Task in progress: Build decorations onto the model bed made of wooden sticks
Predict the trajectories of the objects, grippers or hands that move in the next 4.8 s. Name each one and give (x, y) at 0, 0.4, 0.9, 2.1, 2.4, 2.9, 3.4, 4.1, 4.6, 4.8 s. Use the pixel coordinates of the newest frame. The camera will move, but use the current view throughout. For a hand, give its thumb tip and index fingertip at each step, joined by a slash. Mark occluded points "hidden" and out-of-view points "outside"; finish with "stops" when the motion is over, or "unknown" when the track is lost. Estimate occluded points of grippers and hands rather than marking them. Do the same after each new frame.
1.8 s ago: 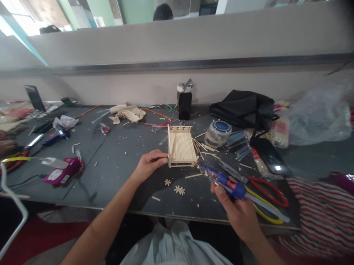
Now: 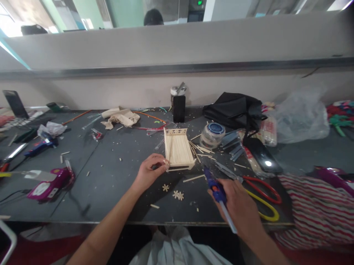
blue hot glue gun: (215, 187) (209, 205) (209, 205) (209, 205) (209, 205) (209, 205) (209, 205) (211, 197) (205, 184) (189, 181)
short wooden stick: (167, 163) (169, 164) (167, 162) (166, 163) (166, 163) (171, 161) (174, 178) (155, 154) (163, 161) (164, 162)
left hand: (168, 165)/(169, 165) (169, 166)/(168, 165) (169, 168)/(168, 164) (168, 167)/(167, 165) (168, 167)/(167, 166) (168, 168)/(167, 166) (171, 181)/(175, 176) (153, 161)/(157, 160) (170, 170)/(170, 167) (169, 169)/(170, 167)
right hand: (214, 193)/(213, 185) (215, 185)/(213, 172) (168, 165)/(165, 163) (168, 163)/(166, 164) (167, 162)/(165, 163) (171, 161)/(168, 163) (177, 179)/(177, 180) (223, 204)/(214, 190) (199, 193)/(199, 202) (185, 188)/(185, 185)

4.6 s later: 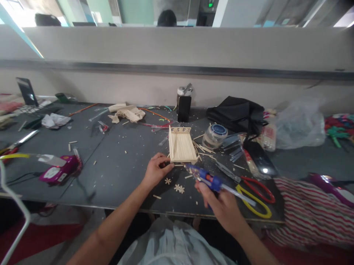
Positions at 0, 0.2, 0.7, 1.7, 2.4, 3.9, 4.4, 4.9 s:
blue hot glue gun: (207, 178) (192, 174) (186, 181) (184, 178) (185, 179) (183, 181) (186, 176) (191, 178)
right hand: (201, 185)/(199, 194) (188, 180)/(187, 179) (182, 184)/(183, 184) (181, 182)/(182, 185) (180, 182)/(182, 182) (178, 183)/(180, 184) (181, 179)/(181, 181) (190, 191)/(185, 182)

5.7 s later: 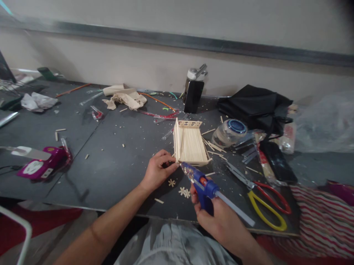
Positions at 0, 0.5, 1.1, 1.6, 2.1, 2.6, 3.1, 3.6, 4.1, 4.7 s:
blue hot glue gun: (201, 183) (201, 182) (195, 185) (191, 189) (190, 191) (189, 190) (189, 190) (188, 190) (187, 191) (184, 191)
right hand: (199, 210)/(193, 192) (197, 201)/(193, 187) (192, 195)/(187, 188) (189, 198)/(186, 190) (187, 197)/(185, 190) stops

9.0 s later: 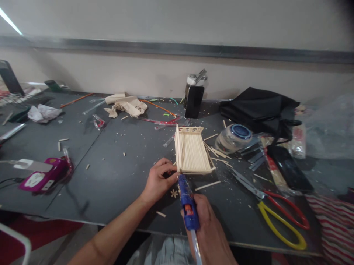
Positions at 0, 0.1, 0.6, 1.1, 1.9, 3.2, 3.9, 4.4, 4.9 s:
blue hot glue gun: (188, 205) (188, 206) (186, 208) (187, 213) (188, 205) (183, 204) (183, 203) (184, 204) (189, 204)

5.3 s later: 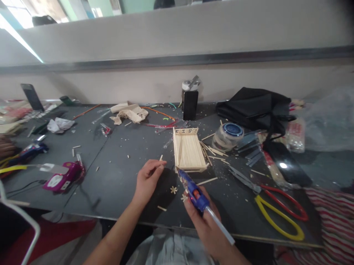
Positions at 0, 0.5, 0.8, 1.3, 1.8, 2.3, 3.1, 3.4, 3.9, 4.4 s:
blue hot glue gun: (195, 193) (208, 209) (227, 208) (228, 213) (230, 219) stops
short wooden stick: (161, 158) (161, 163) (167, 168) (185, 180) (183, 161) (178, 163) (180, 165) (181, 164) (178, 164) (178, 164)
left hand: (163, 167)/(167, 164) (164, 169)/(160, 156) (170, 173)/(170, 167) (184, 184)/(182, 182) (176, 171)/(173, 163) (180, 170)/(179, 166) (177, 169)/(178, 168) (177, 168)/(179, 168) (179, 170)/(177, 165) (179, 170)/(179, 168)
right hand: (189, 201)/(189, 190) (223, 212)/(207, 197) (242, 210)/(226, 198) (195, 195)/(194, 185) (185, 161)/(183, 163) (181, 162)/(178, 164) (186, 166)/(186, 167) (186, 166)/(187, 168) (179, 165)/(177, 165) (180, 164)/(180, 166)

